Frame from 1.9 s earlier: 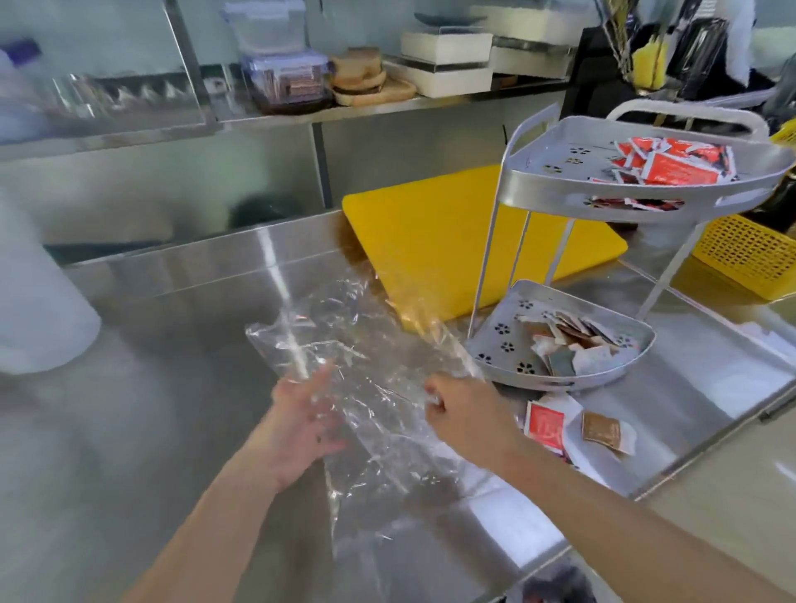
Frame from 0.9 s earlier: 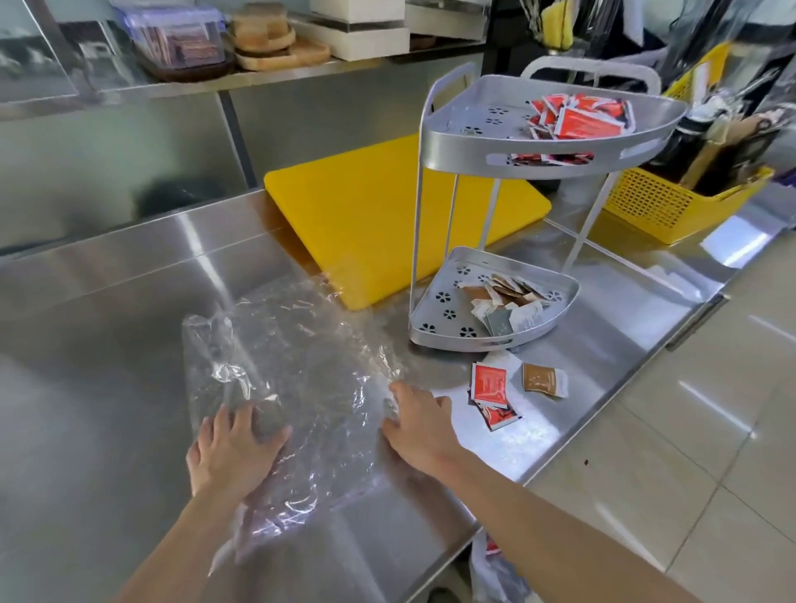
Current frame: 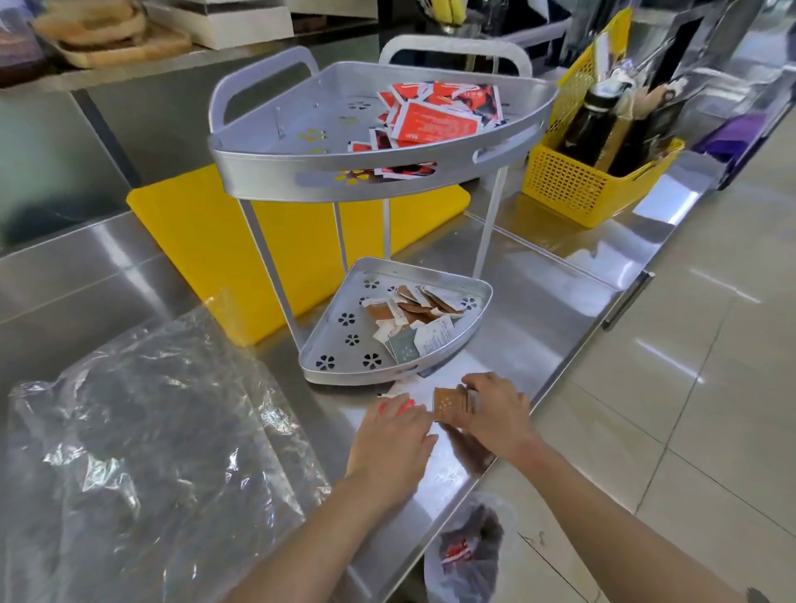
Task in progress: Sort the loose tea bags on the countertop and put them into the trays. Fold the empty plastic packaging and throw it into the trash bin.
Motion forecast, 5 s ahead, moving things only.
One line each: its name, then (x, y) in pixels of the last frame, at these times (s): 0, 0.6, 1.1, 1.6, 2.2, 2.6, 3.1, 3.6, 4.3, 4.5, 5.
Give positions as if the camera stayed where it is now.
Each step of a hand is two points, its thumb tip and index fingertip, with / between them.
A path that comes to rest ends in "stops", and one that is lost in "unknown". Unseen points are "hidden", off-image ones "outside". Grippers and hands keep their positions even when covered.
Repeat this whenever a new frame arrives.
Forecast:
clear plastic packaging: (149, 466) (149, 466) (149, 466) (149, 466) (149, 466) (149, 466) (149, 466) (149, 466) (179, 474) (188, 471) (202, 472)
brown and white tea bag: (451, 404) (447, 402) (433, 387) (426, 330) stops
white tea bag: (410, 388) (385, 393) (397, 398) (352, 338) stops
red tea bag: (403, 405) (403, 405) (403, 405) (403, 405) (365, 456) (357, 437) (312, 43) (323, 136) stops
red and black tea bag: (399, 463) (399, 463) (399, 463) (399, 463) (399, 478) (401, 453) (455, 92) (373, 127) stops
left hand: (435, 421)/(435, 408) (395, 394)/(354, 389) (393, 392)/(381, 415) (364, 356)/(348, 371) (380, 470)/(342, 444) (354, 423)/(350, 434) outside/(278, 14) (307, 70)/(293, 103) (50, 463)/(12, 472) (84, 512)/(31, 537) (59, 529)/(1, 548)
right hand: (443, 402)/(459, 379) (435, 412)/(449, 391) (426, 387)/(431, 388) (439, 334)/(448, 320) (393, 484)/(400, 442) (389, 448)/(401, 437) (456, 42)/(465, 58) (397, 34)/(410, 71) (243, 404)/(246, 413) (231, 438)/(256, 431) (241, 448)/(239, 446)

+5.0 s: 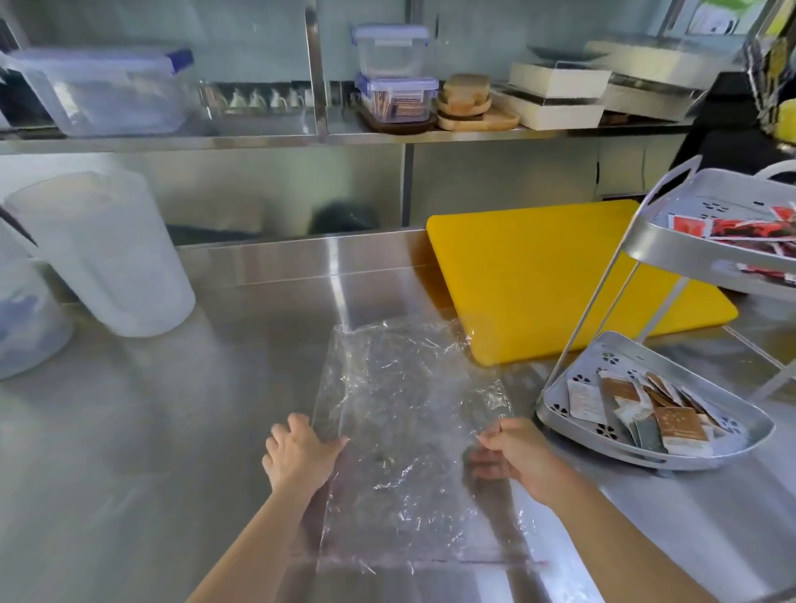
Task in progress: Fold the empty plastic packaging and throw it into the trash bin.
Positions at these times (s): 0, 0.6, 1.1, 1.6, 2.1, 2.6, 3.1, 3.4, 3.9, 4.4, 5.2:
clear plastic packaging: (417, 448) (428, 451) (412, 444) (416, 447) (409, 412) (386, 464) (359, 453) (373, 455) (415, 425) (425, 465) (423, 486)
left hand: (345, 433)/(308, 425) (366, 425)/(328, 424) (374, 408)/(344, 415) (355, 430)/(345, 429) (330, 395)/(332, 389) (302, 364)/(319, 371) (339, 365)/(333, 328) (301, 269)/(300, 254) (343, 359)/(381, 382) (366, 429)/(368, 423) (331, 385)/(395, 404)
right hand: (478, 446)/(480, 444) (509, 458)/(512, 459) (479, 428)/(489, 435) (478, 413)/(479, 416) (490, 410)/(479, 388) (508, 410)/(490, 417) (456, 408)/(441, 343) (424, 431)/(428, 411) (467, 407)/(475, 390) (487, 463)/(480, 441) (458, 499)/(456, 454)

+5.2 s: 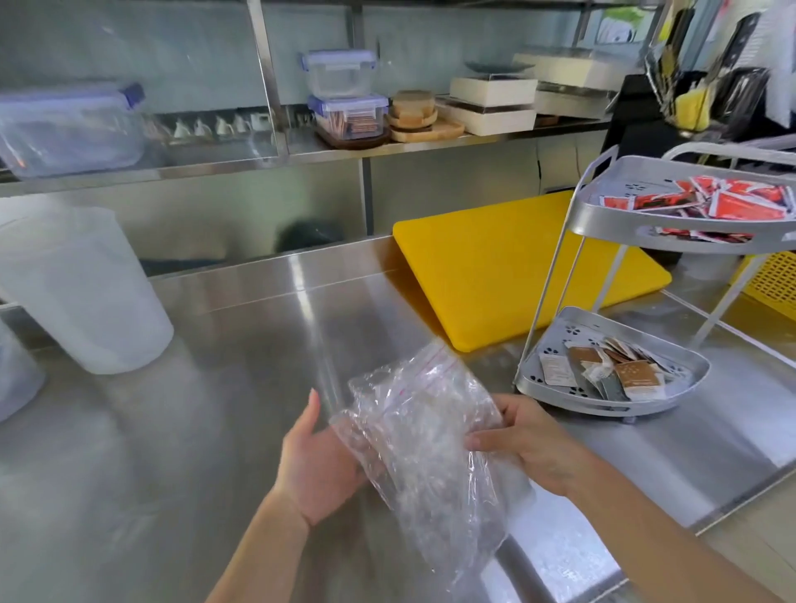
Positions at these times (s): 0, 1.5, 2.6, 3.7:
clear plastic packaging: (429, 454) (641, 543) outside hidden
left hand: (332, 380)/(391, 391) (596, 502)/(598, 498) outside outside
right hand: (461, 458)/(453, 426) (691, 552)/(693, 535) outside outside

